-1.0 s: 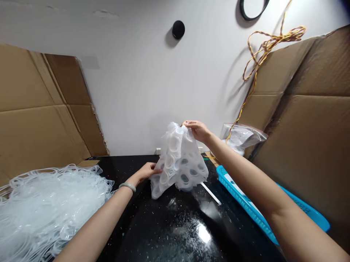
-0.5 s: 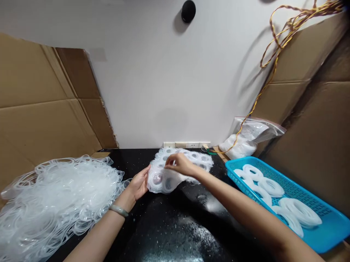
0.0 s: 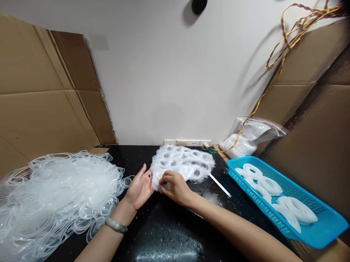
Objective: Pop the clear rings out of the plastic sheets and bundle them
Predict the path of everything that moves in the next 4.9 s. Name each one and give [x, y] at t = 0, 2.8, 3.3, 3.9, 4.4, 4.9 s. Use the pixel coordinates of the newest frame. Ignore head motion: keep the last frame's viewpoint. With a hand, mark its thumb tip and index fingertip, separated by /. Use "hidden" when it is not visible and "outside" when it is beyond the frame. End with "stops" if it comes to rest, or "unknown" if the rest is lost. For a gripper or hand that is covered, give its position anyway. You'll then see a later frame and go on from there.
clear plastic ring sheet: [180, 164] [232, 121] [231, 170] [207, 173] [199, 173] [190, 177]
bunch of translucent ring sheets: [197, 164] [128, 123] [125, 138] [122, 155] stops
heap of clear plastic ring trimmings: [59, 198] [59, 198] [59, 198] [60, 196] [41, 206] [13, 224]
left hand: [149, 164]/[161, 162] [112, 73]/[106, 65] unknown
right hand: [162, 187]/[160, 188] [304, 57]/[318, 47] [250, 95]/[252, 94] [222, 115]/[219, 117] [206, 118]/[205, 117] [172, 148]/[169, 145]

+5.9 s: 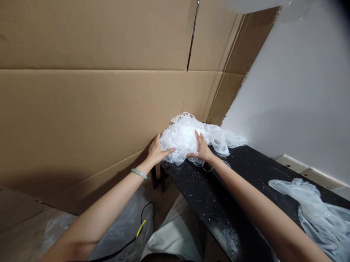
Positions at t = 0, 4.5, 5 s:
large clear plastic bag: [107, 231] [141, 192] [157, 185]
right hand: [186, 156]/[196, 130] [150, 184]/[158, 177] [222, 165]/[219, 159]

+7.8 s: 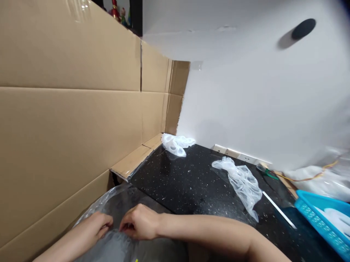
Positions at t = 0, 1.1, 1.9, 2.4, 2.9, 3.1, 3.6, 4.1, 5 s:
clear plastic ring sheet: [243, 183] [242, 174] [259, 165] [244, 163] [237, 162] [246, 164] [237, 167] [236, 173] [270, 149]
left hand: [110, 227]/[110, 235] [230, 164]/[224, 161] [265, 147]/[274, 145] [256, 122]/[253, 117] unknown
right hand: [126, 233]/[120, 233] [241, 186]/[238, 180] [263, 169]/[272, 154] [268, 170]/[260, 170] [320, 149]/[307, 152] [314, 141]/[303, 146] [287, 144]/[281, 148] [282, 149]/[279, 154] outside

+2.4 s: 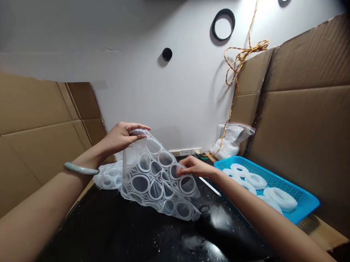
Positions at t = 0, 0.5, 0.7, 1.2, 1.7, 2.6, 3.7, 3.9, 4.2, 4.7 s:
clear plastic ring sheet: [156, 178] [157, 176] [157, 179] [158, 183] [162, 187] [152, 166] [169, 195] [168, 192] stops
right hand: [178, 172]/[178, 173] [196, 141]/[196, 144] [193, 136]/[193, 139] [187, 141]/[189, 144] [188, 145]/[190, 148] [201, 119]/[202, 122] [184, 153]/[184, 154] [184, 150]/[184, 152] [184, 154]/[185, 156] [178, 159]/[179, 155]

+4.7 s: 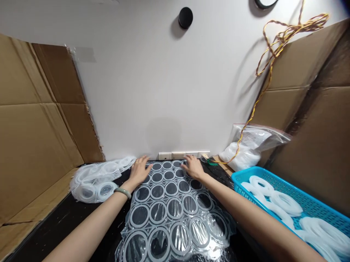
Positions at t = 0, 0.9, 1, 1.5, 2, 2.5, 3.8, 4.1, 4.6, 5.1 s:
white pen-like tool: [256, 245] [256, 245] [256, 245] [256, 245] [241, 213] [262, 210] outside outside outside outside
left hand: [151, 166]/[150, 159] [152, 222]/[154, 197] [145, 226]/[147, 200] [126, 237]/[126, 209] [204, 204]/[198, 183] [207, 207]/[200, 186] outside outside outside outside
right hand: [183, 165]/[183, 159] [185, 216]/[180, 191] [191, 218]/[185, 191] [213, 223]/[208, 200] [232, 204]/[225, 201] [229, 199]/[221, 193] [185, 225]/[179, 221] [159, 233]/[156, 232] [150, 230]/[154, 207] [155, 232]/[146, 214]

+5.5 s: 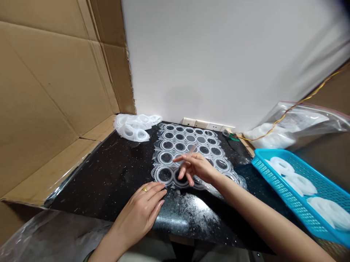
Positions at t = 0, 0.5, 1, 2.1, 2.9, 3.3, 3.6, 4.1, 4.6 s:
white pen-like tool: [190, 155] [181, 165] [177, 170] [180, 144] [178, 152] [171, 169] [179, 127] [179, 139] [176, 143]
left hand: [161, 202]/[169, 192] [161, 202]/[170, 192] [162, 202]/[170, 192] [160, 195]/[169, 190] [162, 181]/[170, 172] [163, 183]/[171, 172] [162, 185]/[170, 174] [165, 160]/[170, 155] [164, 161]/[170, 155]
right hand: [182, 157]/[174, 163] [171, 172]/[170, 177] [167, 177]/[168, 182] [171, 144]/[169, 147] [167, 156]/[167, 162] [165, 164]/[163, 163] [176, 130]/[173, 131] [168, 141]/[167, 147] [167, 145]/[166, 148]

